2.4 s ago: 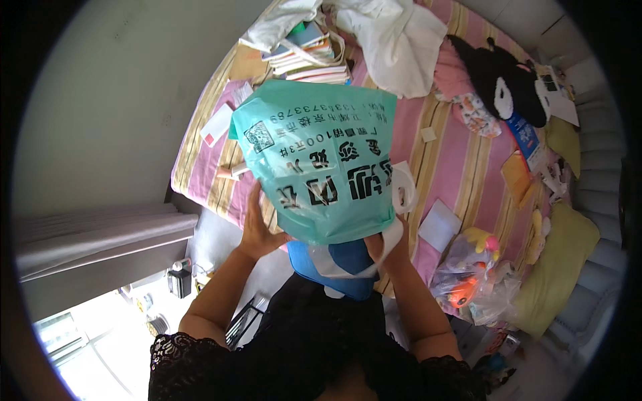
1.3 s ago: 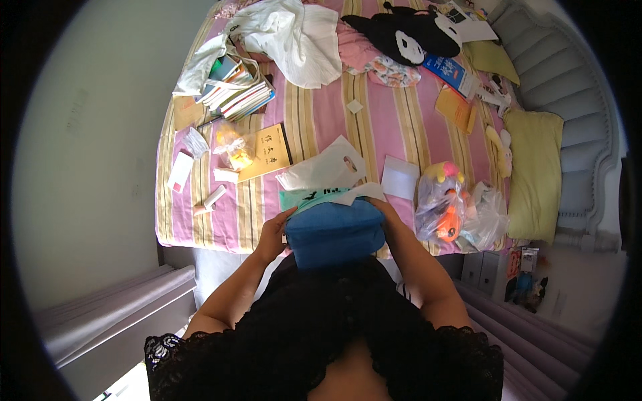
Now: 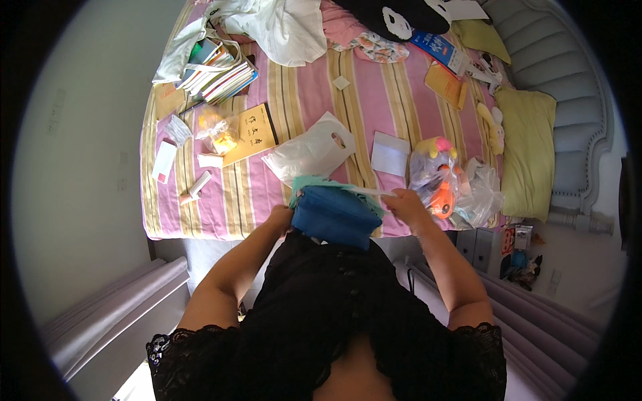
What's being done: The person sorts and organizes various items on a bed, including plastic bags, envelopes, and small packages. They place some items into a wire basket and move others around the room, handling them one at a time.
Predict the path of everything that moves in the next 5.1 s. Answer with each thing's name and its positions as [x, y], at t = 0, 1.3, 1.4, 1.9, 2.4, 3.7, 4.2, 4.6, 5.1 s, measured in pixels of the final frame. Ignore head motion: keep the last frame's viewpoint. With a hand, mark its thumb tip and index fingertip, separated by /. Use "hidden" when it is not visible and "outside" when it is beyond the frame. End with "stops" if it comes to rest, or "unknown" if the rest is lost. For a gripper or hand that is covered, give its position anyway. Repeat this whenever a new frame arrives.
teal printed bag holding a blue pouch: [335, 209] [374, 186] [381, 190] [382, 188] [375, 193] [374, 190] [413, 192] [491, 245] [533, 242]
left hand: [297, 212]/[298, 218] [367, 229]/[365, 226] [359, 221]/[356, 220] [374, 180]/[367, 163] [372, 204]/[382, 193] [382, 202]/[375, 184] [443, 216]/[455, 192] [528, 240]/[542, 227] [547, 245]/[558, 237]
right hand: [381, 198]/[385, 206] [389, 192]/[404, 187] [416, 175]/[418, 179] [421, 181]/[414, 180] [386, 214]/[378, 202] [373, 207]/[367, 197] [436, 215]/[452, 183] [524, 237]/[530, 231] [545, 249]/[544, 248]

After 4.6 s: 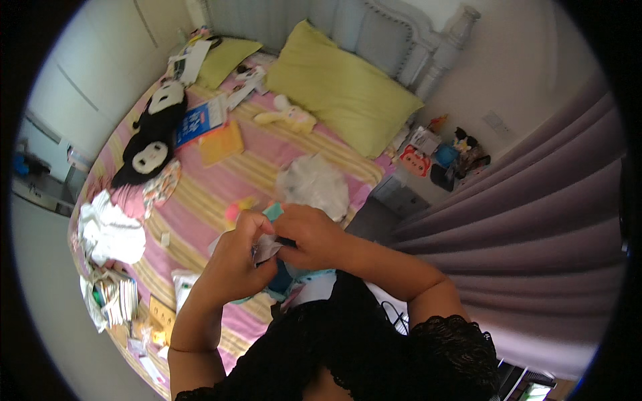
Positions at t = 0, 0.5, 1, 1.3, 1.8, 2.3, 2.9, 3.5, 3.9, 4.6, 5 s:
teal printed bag holding a blue pouch: [286, 276] [392, 164] [461, 165] [470, 186] [459, 183] [463, 180] stops
black sunglasses: [464, 137] [464, 137] [464, 137] [464, 137] [464, 137] [464, 137] [464, 137] [443, 134] [450, 122] [419, 154] [417, 161]
left hand: [271, 257]/[265, 227] [387, 161]/[386, 137] [347, 179]/[335, 160] [366, 175]/[355, 157] [376, 172]/[368, 156] [385, 181]/[376, 166] [384, 189]/[377, 175] [375, 209]/[364, 201] [382, 192]/[374, 185] [379, 205]/[369, 198] [371, 221]/[359, 215]
right hand: [281, 248]/[278, 235] [407, 154]/[407, 154] [488, 155]/[486, 157] [492, 173]/[492, 172] [486, 184]/[484, 185] [475, 177]/[493, 185] [478, 181]/[489, 170] [447, 135]/[448, 136] [458, 130]/[458, 130] [424, 168]/[424, 167] [410, 186]/[409, 183]

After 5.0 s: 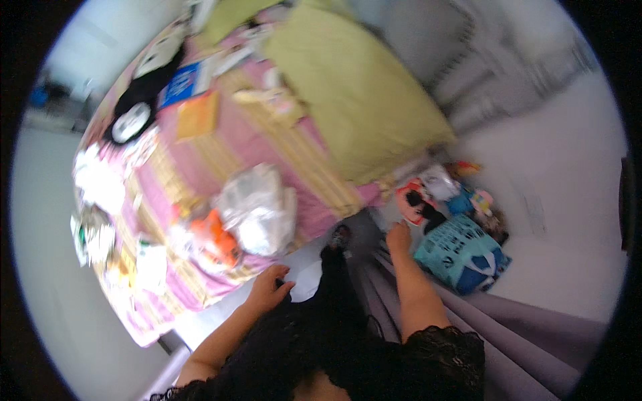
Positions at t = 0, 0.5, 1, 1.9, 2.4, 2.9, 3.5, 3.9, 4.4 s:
white plastic bag with green logo: [151, 266] [151, 266] [151, 266] [151, 287] [134, 300] [154, 273] [161, 262] stops
black and white Kuromi plush: [130, 120] [130, 120] [130, 120] [130, 120] [130, 120] [130, 120] [130, 120] [130, 120] [129, 148]
left hand: [292, 285]/[286, 270] [195, 314]/[189, 306] [185, 323]/[181, 318] [140, 292]/[142, 290] [137, 302]/[141, 299] [138, 277]/[142, 277] [144, 243]/[134, 231] [149, 240]/[138, 226] [150, 240]/[137, 226]
right hand: [393, 230]/[395, 226] [237, 249]/[232, 237] [170, 263]/[166, 249] [151, 290]/[155, 285] [131, 318]/[132, 311] [158, 270]/[162, 266] [141, 240]/[142, 223] [119, 141]/[133, 145] [129, 157]/[132, 152]

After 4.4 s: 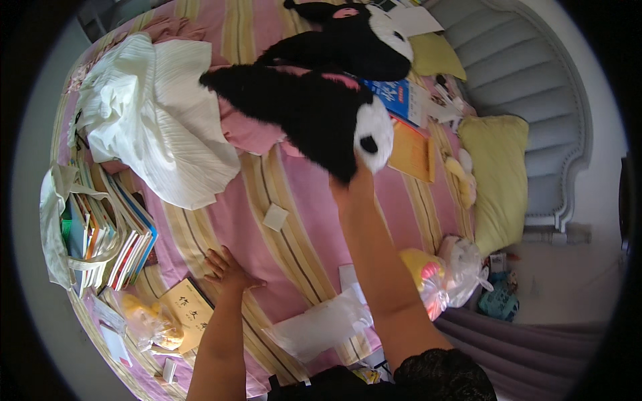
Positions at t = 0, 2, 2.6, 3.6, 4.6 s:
black and white Kuromi plush: [316, 118] [331, 211] stops
orange-yellow notebook: [410, 151] [410, 151] [406, 158] [464, 205] [470, 237]
left hand: [263, 283]/[219, 248] [383, 222]/[373, 218] [363, 214]/[363, 224] [481, 253]/[477, 240] [471, 302]/[472, 279]
right hand: [355, 149]/[350, 140] [459, 226]/[451, 222] [433, 175]/[433, 170] [490, 245]/[486, 237] [556, 252]/[551, 256]

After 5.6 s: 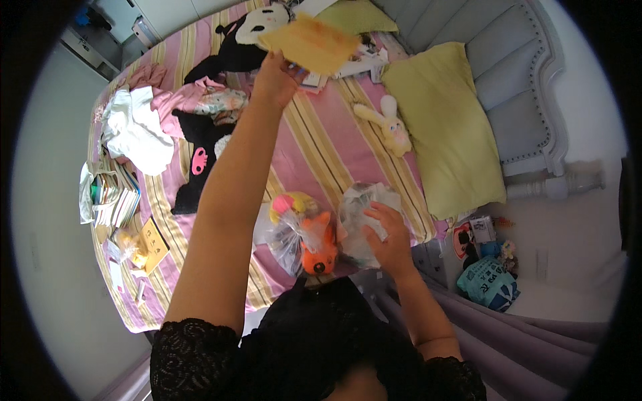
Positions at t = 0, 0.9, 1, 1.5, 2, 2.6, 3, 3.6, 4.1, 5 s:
clear bag of orange and yellow plush toys: [301, 236] [304, 235] [301, 238] [270, 287] [234, 318] [224, 336] [288, 341] [395, 307] [404, 303] [476, 248]
translucent white filled plastic bag: [367, 221] [372, 225] [371, 226] [349, 254] [296, 288] [284, 259] stops
left hand: [282, 56]/[288, 53] [309, 231]/[296, 231] [302, 239]/[291, 241] [275, 289]/[277, 293] [254, 329]/[235, 310] [240, 366]/[239, 360] [308, 355]/[313, 352] [382, 315]/[392, 317] [391, 297]/[394, 278] [391, 269]/[386, 248]
right hand: [367, 230]/[368, 213] [379, 233]/[382, 218] [381, 231]/[382, 221] [357, 269]/[355, 261] [300, 285]/[299, 278] [233, 352]/[222, 338] [302, 344]/[312, 323] [377, 317]/[390, 295] [433, 295]/[427, 292] [472, 256]/[473, 260]

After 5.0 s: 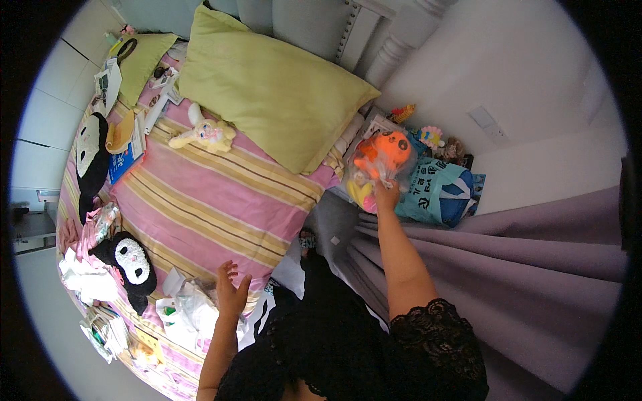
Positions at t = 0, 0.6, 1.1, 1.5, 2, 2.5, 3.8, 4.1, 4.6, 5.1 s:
clear bag of orange and yellow plush toys: [379, 165] [380, 166] [357, 203] [263, 285] outside outside outside outside outside outside
left hand: [249, 278]/[231, 262] [254, 284]/[238, 268] [267, 273]/[253, 253] [227, 268]/[226, 249] [319, 365]/[343, 358] outside outside outside outside outside
right hand: [378, 179]/[387, 180] [402, 169]/[402, 174] [369, 198]/[369, 190] [296, 295]/[297, 281] outside outside outside outside outside outside

